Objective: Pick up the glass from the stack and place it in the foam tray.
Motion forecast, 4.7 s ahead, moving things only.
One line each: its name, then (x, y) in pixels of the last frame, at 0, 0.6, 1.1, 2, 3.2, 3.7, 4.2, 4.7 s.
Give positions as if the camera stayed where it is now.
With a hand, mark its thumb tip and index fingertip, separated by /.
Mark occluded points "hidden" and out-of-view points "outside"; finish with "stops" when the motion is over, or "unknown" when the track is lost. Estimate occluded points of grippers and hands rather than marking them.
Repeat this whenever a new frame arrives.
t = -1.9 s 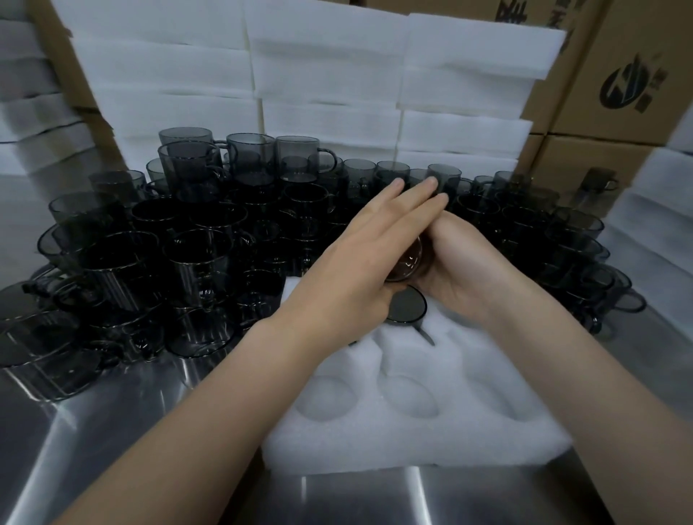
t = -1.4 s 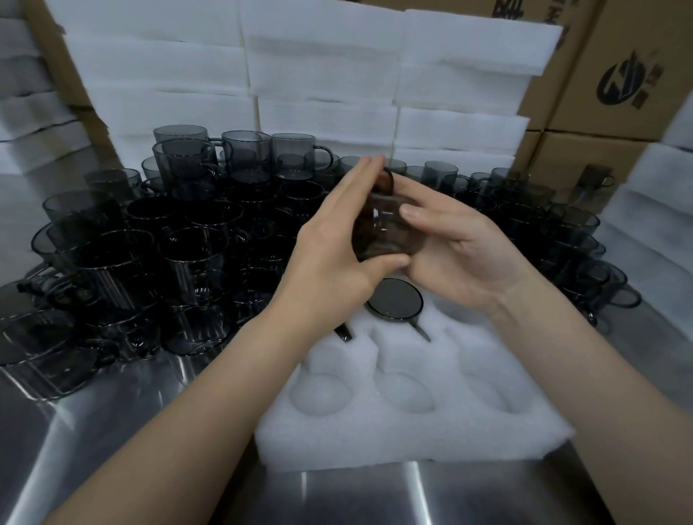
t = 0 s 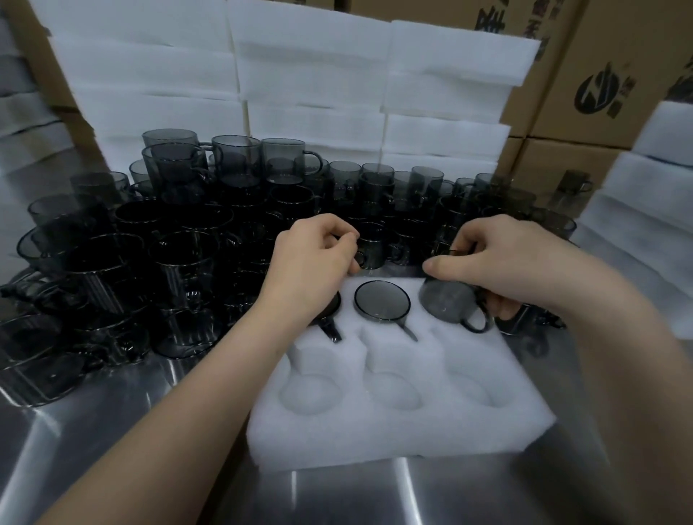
smoky glass mug: (453, 292) (432, 292) (415, 292) stops
smoky glass mug: hidden hidden hidden (260, 309) (291, 236) (371, 200) (369, 211) (340, 215)
white foam tray: (394, 371) (394, 371) (394, 371) (394, 371) (422, 401) (377, 352) (368, 346) (368, 346)
left hand: (348, 232)/(363, 238) (349, 237)/(367, 245) (370, 249)/(377, 259) (431, 309)/(423, 279) (445, 332)/(433, 296) (399, 305)/(401, 275) (390, 251)/(343, 196) (368, 249)/(352, 197)
right hand: (418, 261)/(449, 265) (394, 287)/(399, 259) (413, 237)/(405, 257) (266, 276)/(256, 293) (300, 200)/(311, 211) (401, 185)/(392, 200) (401, 194)/(395, 214) (353, 226)/(348, 198)

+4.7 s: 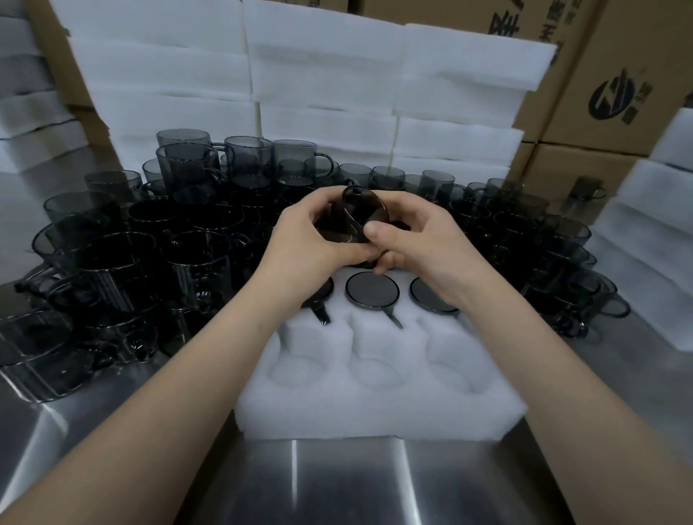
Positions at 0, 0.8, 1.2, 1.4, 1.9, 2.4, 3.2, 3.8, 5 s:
smoky glass mug: (351, 218) (365, 219) (359, 218) (370, 228) (365, 221) (368, 229) (354, 203) (377, 231) (363, 219)
left hand: (379, 253)/(363, 200) (384, 263)/(372, 190) (382, 254)/(351, 198) (376, 264)/(379, 198) (384, 254)/(375, 200) (335, 254)/(375, 187) (369, 233)/(347, 180) (396, 266)/(375, 207) (377, 236)/(361, 173)
right hand: (364, 229)/(360, 201) (391, 194)/(382, 208) (385, 195)/(367, 201) (389, 197)/(367, 195) (403, 190)/(387, 212) (389, 191)/(423, 240) (377, 212)/(368, 174) (396, 185)/(405, 210) (362, 229)/(363, 174)

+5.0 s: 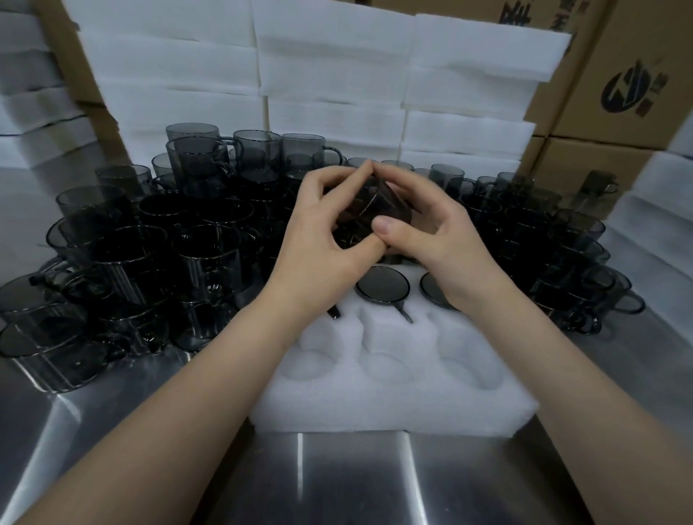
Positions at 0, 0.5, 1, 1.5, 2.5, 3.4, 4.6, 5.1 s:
smoky glass mug: (374, 212) (382, 224) (376, 228) (394, 224) (395, 235) (393, 230) (387, 222) (370, 221)
left hand: (389, 229)/(372, 166) (378, 258)/(380, 172) (406, 257)/(379, 171) (409, 268)/(397, 165) (416, 273)/(406, 163) (399, 272)/(378, 163) (414, 248)/(376, 170) (357, 184)/(378, 176)
right hand: (373, 222)/(373, 166) (357, 237)/(360, 181) (383, 203)/(376, 167) (407, 173)/(369, 173) (393, 193)/(362, 201) (389, 200)/(367, 196) (394, 206)/(361, 191) (388, 203)/(354, 200)

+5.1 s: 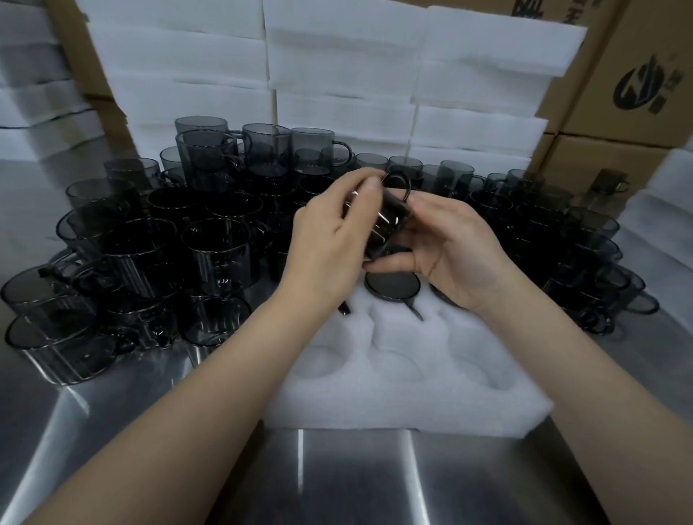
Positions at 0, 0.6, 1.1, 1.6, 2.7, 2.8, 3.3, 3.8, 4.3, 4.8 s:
smoky glass mug: (382, 217) (383, 211) (342, 214) (326, 314) (334, 333) (336, 326) (327, 335) (318, 344) stops
smoky glass mug: hidden hidden hidden hidden hidden hidden hidden hidden (253, 283) (348, 152)
left hand: (369, 178)/(390, 171) (397, 192)/(392, 166) (397, 249)/(364, 160) (376, 325)/(306, 303) (384, 319)/(299, 246) (370, 300)/(301, 248) (414, 291)/(377, 225) (387, 250)/(382, 272) (421, 313)/(413, 297) (366, 217)/(366, 228)
right hand: (399, 199)/(365, 195) (393, 221)/(380, 180) (401, 198)/(381, 180) (395, 207)/(378, 187) (388, 217)/(369, 201) (387, 217)/(368, 201) (398, 211)/(382, 192) (391, 211)/(369, 193) (247, 259)/(223, 254) (371, 173)/(372, 169)

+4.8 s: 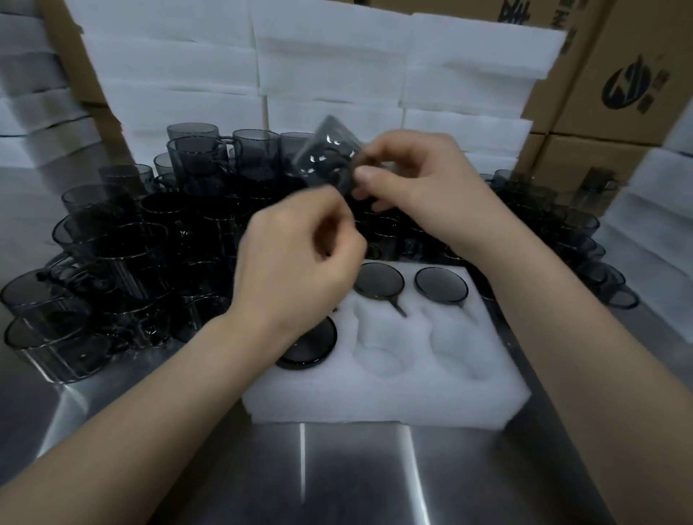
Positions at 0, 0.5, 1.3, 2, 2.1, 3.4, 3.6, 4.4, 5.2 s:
smoky glass mug: (329, 157) (347, 215) (343, 222) (338, 213) (346, 214) (357, 231) (365, 231) (373, 233) (375, 236)
left hand: (347, 218)/(348, 228) (365, 239)/(350, 186) (377, 246)/(352, 200) (364, 237)/(337, 196) (367, 240)/(346, 196) (388, 268)/(358, 172) (386, 269)/(361, 170) (392, 265)/(363, 168) (406, 279)/(362, 175)
right hand: (353, 176)/(352, 172) (364, 230)/(371, 211) (359, 220)/(360, 185) (355, 218)/(356, 189) (352, 220)/(352, 177) (358, 217)/(367, 220) (368, 199)/(377, 216) (378, 195)/(361, 200) (363, 244)/(331, 197)

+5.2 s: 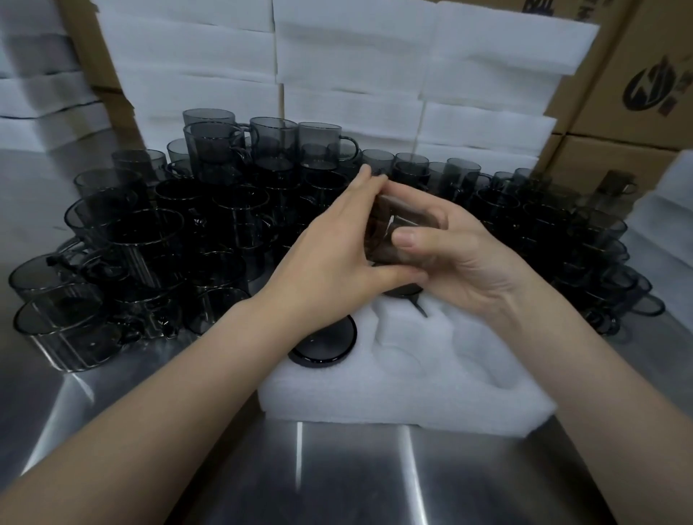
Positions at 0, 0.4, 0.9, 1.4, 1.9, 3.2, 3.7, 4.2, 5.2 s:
smoky glass mug: (398, 232) (397, 227) (410, 238) (400, 207) (403, 213) (369, 205) (380, 217) (377, 218) (395, 231)
left hand: (431, 277)/(386, 167) (422, 273)/(402, 181) (416, 279)/(421, 159) (417, 264)/(379, 156) (401, 264)/(387, 165) (370, 206)/(368, 159) (396, 245)/(390, 169) (407, 250)/(386, 189) (415, 268)/(396, 202)
right hand: (387, 239)/(353, 189) (400, 202)/(357, 188) (410, 210)/(362, 179) (395, 204)/(413, 167) (416, 185)/(397, 173) (416, 193)/(394, 204) (412, 176)/(435, 244) (381, 225)/(396, 195) (402, 190)/(414, 209)

